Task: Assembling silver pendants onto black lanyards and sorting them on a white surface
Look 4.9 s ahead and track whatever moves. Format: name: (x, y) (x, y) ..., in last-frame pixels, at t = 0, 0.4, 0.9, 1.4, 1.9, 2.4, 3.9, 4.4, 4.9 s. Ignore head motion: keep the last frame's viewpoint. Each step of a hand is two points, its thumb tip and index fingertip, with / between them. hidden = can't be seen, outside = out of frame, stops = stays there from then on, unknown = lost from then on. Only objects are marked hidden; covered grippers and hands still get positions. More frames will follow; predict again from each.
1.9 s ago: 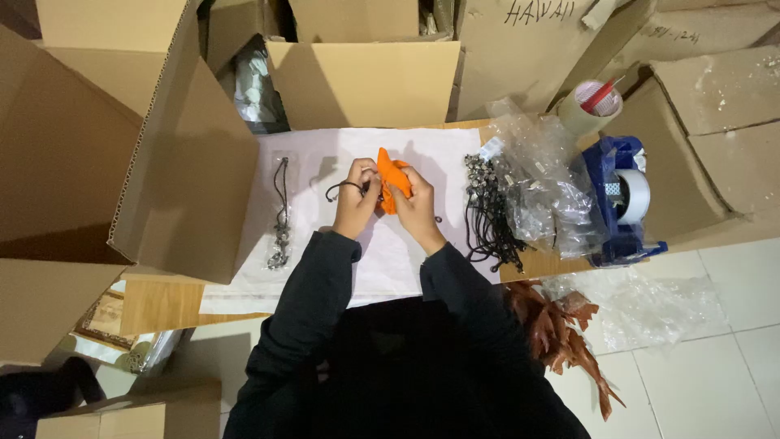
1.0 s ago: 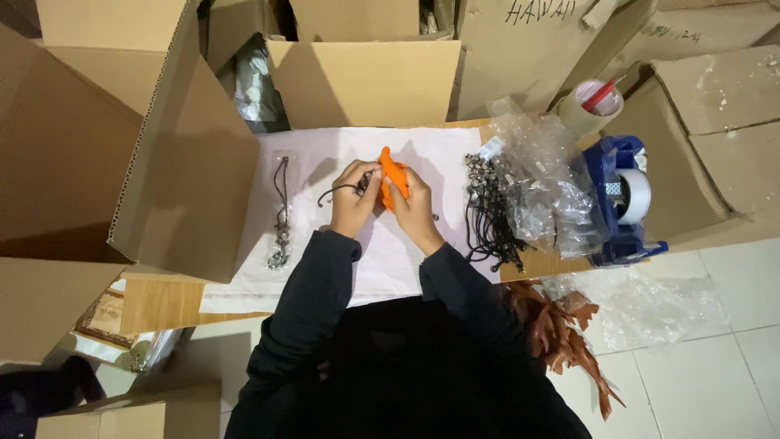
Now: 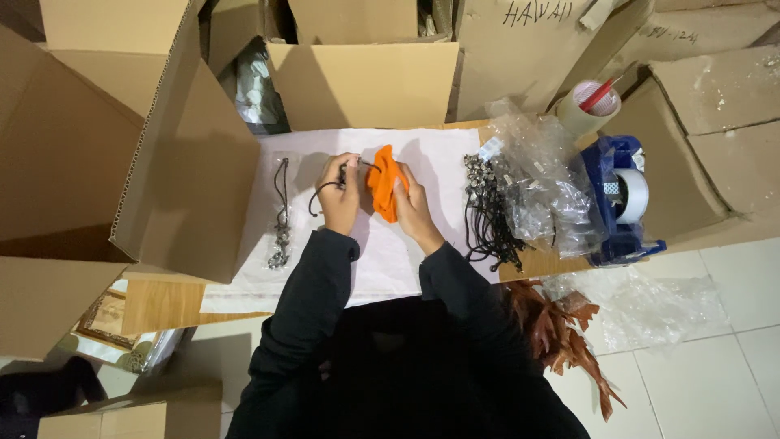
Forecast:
orange cloth: (385, 183) (392, 185) (389, 193) (381, 203) (368, 211) (366, 212) (382, 178) (388, 193) (371, 211)
black cord necklace with silver pendants: (344, 174) (367, 176) (360, 185) (350, 180) (301, 171) (286, 171) (361, 188) (363, 191) (321, 176)
left hand: (351, 160)/(356, 157) (383, 171)/(379, 161) (377, 171)/(380, 168) (358, 166)/(361, 165) (305, 155)/(301, 151) (288, 153)/(281, 151) (367, 178)/(375, 171) (375, 178)/(378, 173) (327, 156)/(326, 159)
right hand: (394, 175)/(381, 169) (401, 173)/(393, 158) (382, 179)/(380, 175) (382, 181)/(382, 197) (370, 192)/(373, 207) (360, 201)/(360, 200) (382, 180)/(381, 160) (381, 181)/(379, 180) (371, 201)/(367, 202)

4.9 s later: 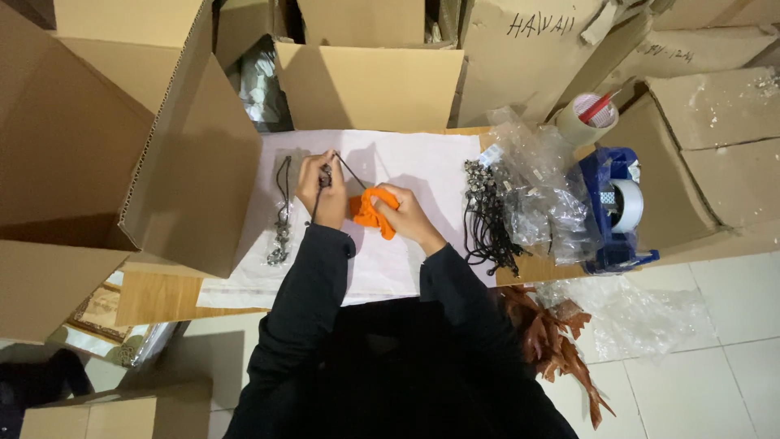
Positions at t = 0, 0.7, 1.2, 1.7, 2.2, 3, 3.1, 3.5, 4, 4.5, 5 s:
orange cloth: (374, 211) (400, 178) (387, 194) (372, 206) (368, 210) (434, 163) (435, 167) (388, 173) (389, 172) (389, 174) (380, 178)
black cord necklace with silver pendants: (327, 174) (340, 179) (362, 184) (328, 172) (291, 166) (321, 168) (331, 174) (364, 183) (366, 187) (365, 185) (333, 174)
left hand: (334, 154)/(333, 157) (355, 162)/(354, 164) (380, 174)/(381, 169) (341, 160)/(335, 153) (299, 149)/(293, 148) (331, 152)/(327, 147) (343, 155)/(343, 150) (377, 178)/(379, 168) (384, 182)/(388, 173) (381, 178)/(387, 168) (346, 161)/(347, 152)
right hand: (374, 201)/(370, 202) (410, 168)/(411, 152) (385, 180)/(379, 174) (376, 191)/(374, 204) (371, 200)/(373, 208) (424, 171)/(441, 159) (416, 181)/(428, 164) (374, 188)/(381, 164) (388, 184)/(389, 178) (386, 183)/(388, 175) (382, 188)/(382, 183)

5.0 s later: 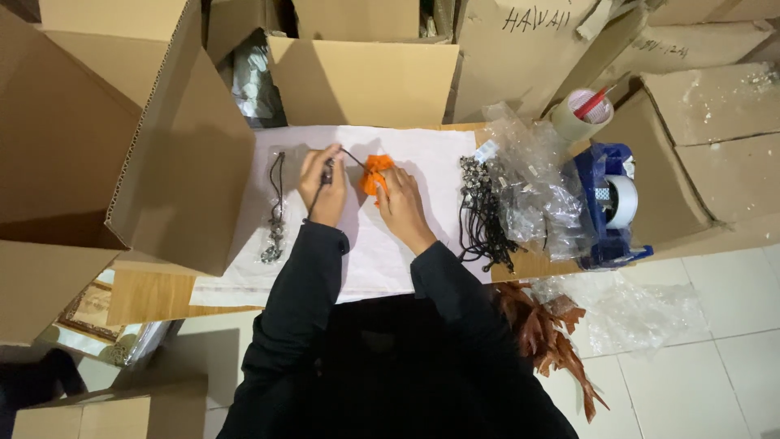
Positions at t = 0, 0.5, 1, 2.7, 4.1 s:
orange cloth: (375, 174) (380, 175) (398, 170) (411, 171) (411, 171)
black cord necklace with silver pendants: (328, 171) (291, 165) (309, 165) (369, 207) (386, 188)
left hand: (341, 157)/(342, 148) (296, 152)/(287, 144) (319, 149)/(311, 142) (386, 205)/(389, 193) (375, 175)/(384, 174)
right hand: (377, 185)/(378, 179) (375, 186)/(375, 177) (403, 181)/(423, 161) (359, 212)/(359, 199) (403, 170)/(396, 181)

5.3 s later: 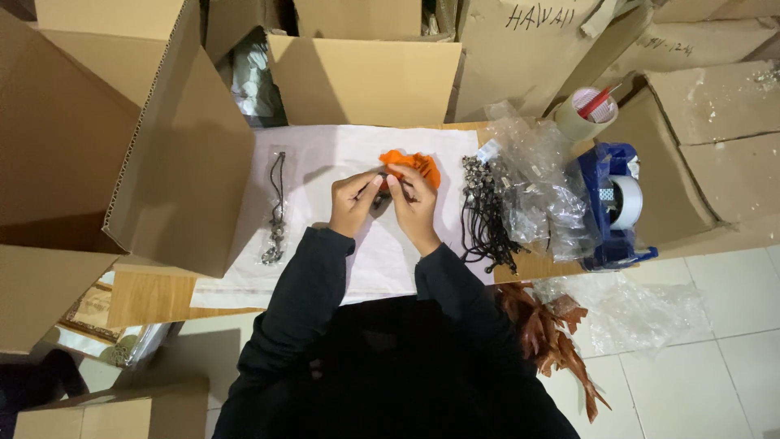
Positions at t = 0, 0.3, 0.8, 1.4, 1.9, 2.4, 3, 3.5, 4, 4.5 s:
black cord necklace with silver pendants: (383, 190) (383, 191) (384, 190) (383, 191) (384, 191) (385, 192) (385, 193) (386, 194) (361, 206) (364, 198)
left hand: (378, 178)/(386, 177) (377, 177)/(390, 173) (381, 175)/(385, 171) (387, 178)/(387, 173) (387, 177)/(388, 171) (387, 178)/(386, 176) (387, 180)/(386, 177) (387, 176)/(383, 174) (331, 153)/(336, 153) (274, 146)/(272, 150)
right hand: (389, 175)/(390, 167) (390, 173)/(384, 166) (396, 173)/(391, 168) (393, 176)/(389, 172) (394, 173)/(390, 169) (393, 173)/(389, 170) (390, 171)/(387, 176) (392, 172)/(386, 168) (349, 220)/(346, 208) (365, 196)/(359, 188)

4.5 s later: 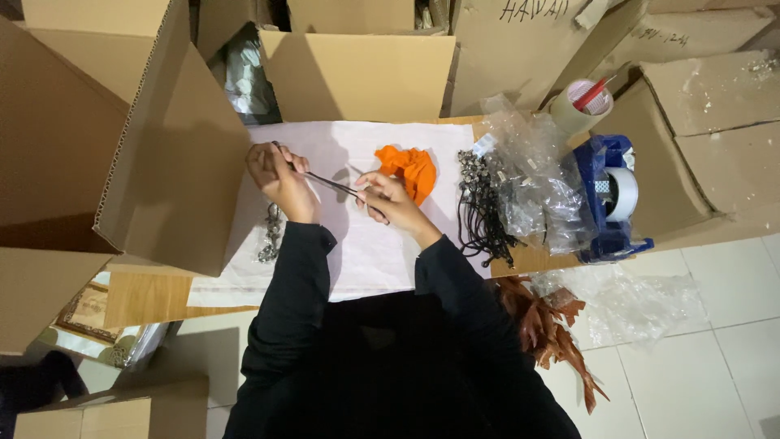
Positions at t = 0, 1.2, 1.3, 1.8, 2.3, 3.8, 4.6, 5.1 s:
black cord necklace with silver pendants: (361, 195) (378, 169) (380, 172) (389, 173) (396, 172) (365, 167) (393, 168) (402, 163)
long clear plastic sleeve: hidden hidden hidden hidden hidden hidden (348, 211) (353, 233)
left hand: (270, 144)/(268, 148) (410, 148)/(398, 125) (472, 158)/(465, 135) (551, 183)/(580, 157) (544, 177)/(565, 171) (343, 100)/(218, 91) (356, 155)/(351, 132) (369, 177)/(374, 157)
right hand: (362, 193)/(356, 185) (379, 156)/(367, 162) (394, 143)/(373, 150) (433, 142)/(410, 148) (526, 201)/(503, 205) (366, 151)/(361, 159) (401, 144)/(389, 154) (374, 161)/(393, 154)

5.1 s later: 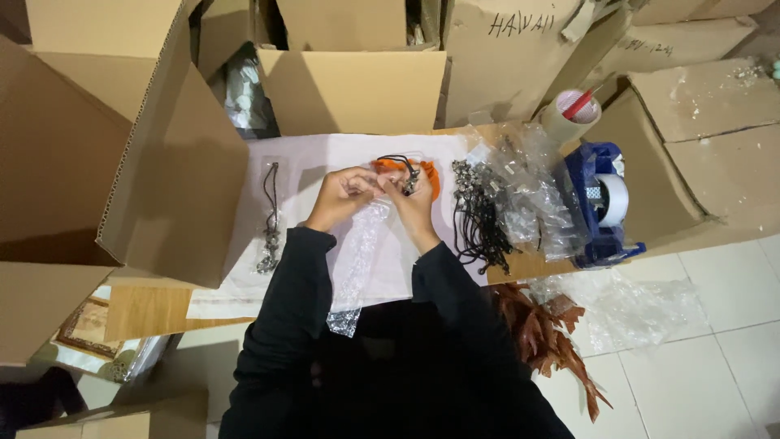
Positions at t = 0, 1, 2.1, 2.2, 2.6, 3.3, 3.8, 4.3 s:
black cord necklace with silver pendants: (408, 180) (408, 183) (407, 184) (408, 184) (409, 183) (432, 146) (397, 133) (397, 138)
long clear plastic sleeve: (361, 250) (357, 251) (375, 252) (376, 252) (368, 252) (373, 254) (373, 253) (380, 249)
left hand: (376, 195)/(381, 175) (383, 198)/(375, 167) (379, 192)/(371, 170) (379, 190)/(372, 170) (379, 191)/(370, 167) (382, 191)/(372, 168) (381, 190)/(371, 165) (379, 188)/(371, 161)
right hand: (381, 178)/(399, 172) (380, 180)/(400, 182) (385, 178)/(403, 185) (385, 179)/(404, 185) (384, 179)/(404, 184) (454, 131)/(441, 129) (421, 112)/(408, 116) (418, 114)/(405, 119)

